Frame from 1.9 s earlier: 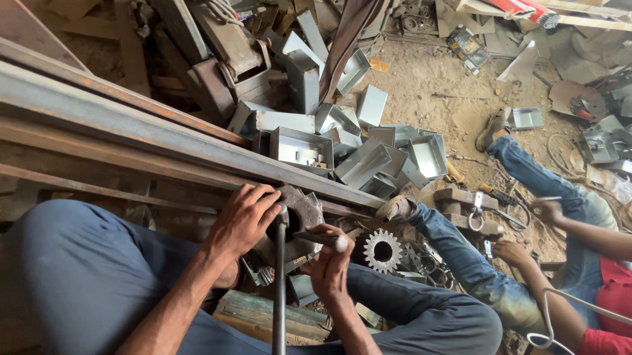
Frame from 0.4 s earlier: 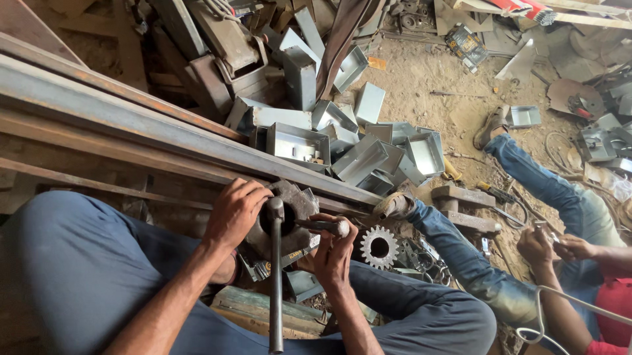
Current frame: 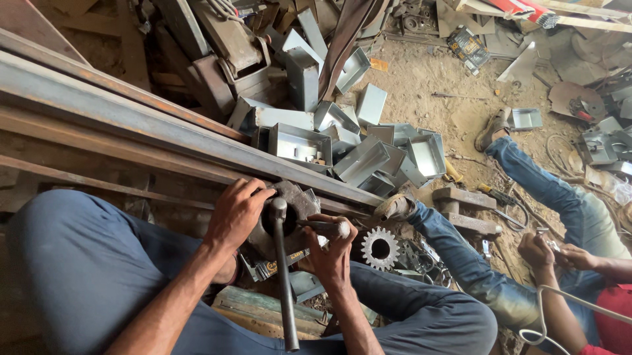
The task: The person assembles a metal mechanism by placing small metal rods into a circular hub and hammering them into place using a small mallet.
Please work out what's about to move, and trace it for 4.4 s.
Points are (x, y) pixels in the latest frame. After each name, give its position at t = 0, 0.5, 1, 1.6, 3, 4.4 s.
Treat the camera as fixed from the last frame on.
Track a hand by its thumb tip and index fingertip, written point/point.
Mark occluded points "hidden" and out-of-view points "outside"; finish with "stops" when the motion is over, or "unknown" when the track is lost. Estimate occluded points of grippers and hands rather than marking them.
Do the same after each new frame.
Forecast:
steel punch rod: (325, 227) (324, 227) (326, 225) (325, 224) (328, 223) (308, 176)
right hand: (307, 229)/(334, 217) (307, 230)/(333, 217) (308, 228)/(334, 214) (308, 228)/(334, 212) (312, 229)/(336, 212) (296, 181)/(319, 162)

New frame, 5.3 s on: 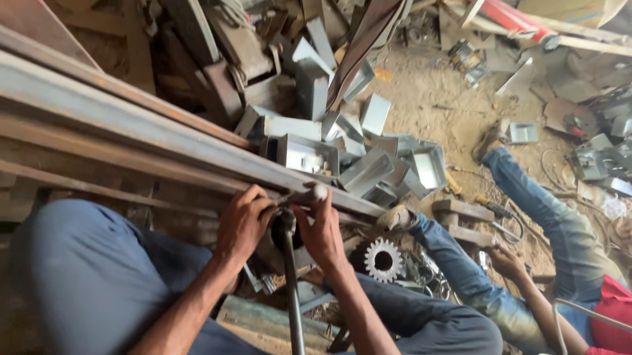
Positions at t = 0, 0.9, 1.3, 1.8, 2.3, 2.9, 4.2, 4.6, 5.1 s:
steel punch rod: (304, 196) (291, 191) (308, 180) (296, 182) (293, 187) (289, 194) (284, 202) (274, 189) (275, 177)
left hand: (275, 210)/(272, 205) (280, 205)/(275, 200) (277, 206)/(275, 201) (276, 205)/(273, 202) (277, 208)/(273, 204) (280, 213)/(277, 204) (288, 211)/(291, 187) (281, 198)/(280, 188) (284, 188)/(282, 178)
right hand: (295, 207)/(309, 183) (290, 200)/(292, 193) (301, 191)/(301, 185) (289, 195)/(294, 184) (290, 198)/(292, 193) (287, 208)/(291, 195) (297, 210)/(299, 197) (276, 278)/(294, 243) (288, 277)/(297, 245)

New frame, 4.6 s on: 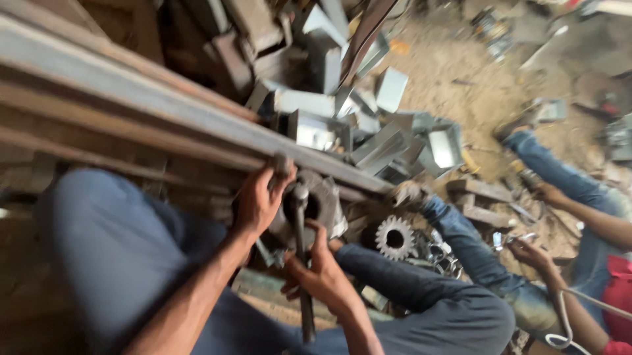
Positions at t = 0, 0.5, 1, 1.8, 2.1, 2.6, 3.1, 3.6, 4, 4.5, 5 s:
metal-handled hammer: (301, 247) (307, 249) (314, 248) (314, 248) (314, 249) (333, 240) (319, 213) (331, 205) (358, 208) (363, 218) (364, 220)
steel punch rod: (281, 168) (283, 155) (285, 158) (288, 163) (290, 165) (297, 186) (298, 184) (299, 182) (275, 170) (282, 166) (286, 168)
left hand: (290, 176)/(288, 167) (292, 166)/(290, 156) (296, 169)/(293, 155) (296, 172)/(296, 155) (298, 175)/(296, 158) (303, 189)/(300, 175) (300, 190)/(300, 179) (302, 189)/(301, 178) (288, 174)/(286, 172) (294, 173)/(291, 168) (295, 174)/(292, 167)
right hand: (285, 255)/(303, 221) (297, 255)/(306, 223) (304, 257)/(313, 223) (304, 257)/(315, 223) (305, 259)/(315, 224) (330, 263)/(329, 242) (322, 244)/(331, 222) (330, 240)/(351, 218) (361, 236)/(357, 240) (363, 244)/(357, 250) (365, 246)/(356, 256)

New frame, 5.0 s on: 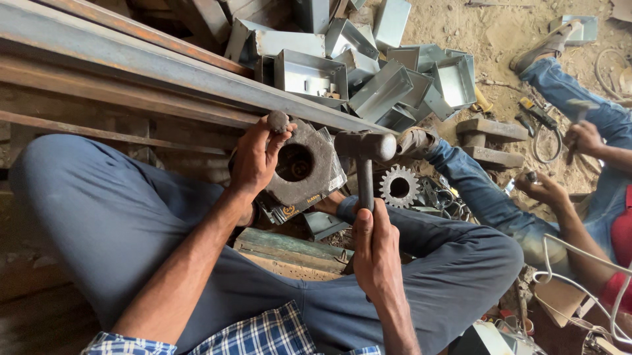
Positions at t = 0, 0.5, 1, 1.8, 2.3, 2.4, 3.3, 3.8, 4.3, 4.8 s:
metal-handled hammer: (365, 179) (362, 179) (353, 177) (328, 189) (333, 195) (319, 178) (411, 189) (429, 190) (414, 192) (354, 175)
steel punch rod: (278, 124) (282, 127) (286, 141) (286, 140) (283, 133) (281, 134) (284, 129) (284, 132) (283, 134) (282, 128)
left hand: (288, 131)/(285, 122) (292, 133)/(289, 123) (292, 142)/(291, 129) (291, 145)/(294, 129) (287, 140)/(287, 116) stops
right hand: (366, 208)/(357, 218) (362, 207)/(356, 214) (346, 216)/(354, 207) (325, 222)/(327, 213) (325, 227)/(352, 201) (311, 209)/(329, 191) (333, 191)/(340, 184) (336, 195)/(343, 180) (367, 218)/(367, 215) (328, 198)/(337, 179)

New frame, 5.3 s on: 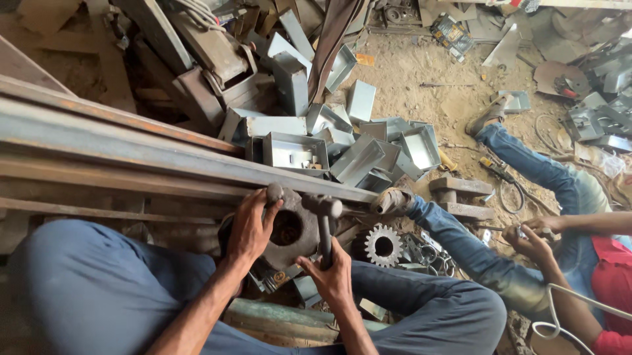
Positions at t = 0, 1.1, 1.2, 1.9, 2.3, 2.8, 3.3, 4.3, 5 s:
metal-handled hammer: (324, 229) (309, 236) (305, 238) (349, 225) (341, 224) (320, 228) (319, 227) (303, 209) (299, 209)
steel punch rod: (274, 195) (262, 196) (251, 190) (294, 238) (296, 232) (293, 244) stops
left hand: (279, 202)/(273, 191) (275, 203)/(271, 199) (270, 196)/(268, 195) (290, 242)/(297, 229) (284, 228)/(298, 227) (285, 208)/(278, 196) (277, 202)/(268, 180) (279, 215)/(276, 190) (278, 218)/(275, 192)
right hand: (296, 258)/(318, 249) (294, 265)/(314, 244) (291, 265)/(315, 260) (338, 241)/(334, 226) (325, 244)/(326, 226) (311, 254)/(329, 229) (310, 256)/(328, 225) (312, 234)/(308, 200) (309, 241)/(305, 208)

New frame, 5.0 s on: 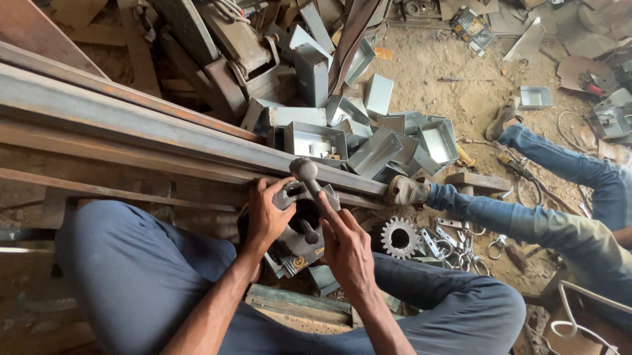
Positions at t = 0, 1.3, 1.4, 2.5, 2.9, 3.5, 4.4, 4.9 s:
metal-handled hammer: (316, 193) (308, 187) (315, 180) (346, 201) (365, 222) (371, 189) (356, 191) (375, 201)
small metal latch with ring: (288, 194) (286, 194) (287, 193) (286, 193) (315, 189) (318, 186) stops
left hand: (294, 206)/(292, 180) (294, 202)/(288, 179) (295, 202)/(287, 179) (295, 191)/(290, 181) (326, 195)/(326, 185) stops
right hand: (325, 225)/(322, 192) (322, 205)/(321, 174) (324, 205)/(321, 176) (350, 230)/(355, 199) (368, 249)/(375, 220) (374, 217)/(379, 186) (361, 217)/(364, 188) (373, 228)/(384, 201)

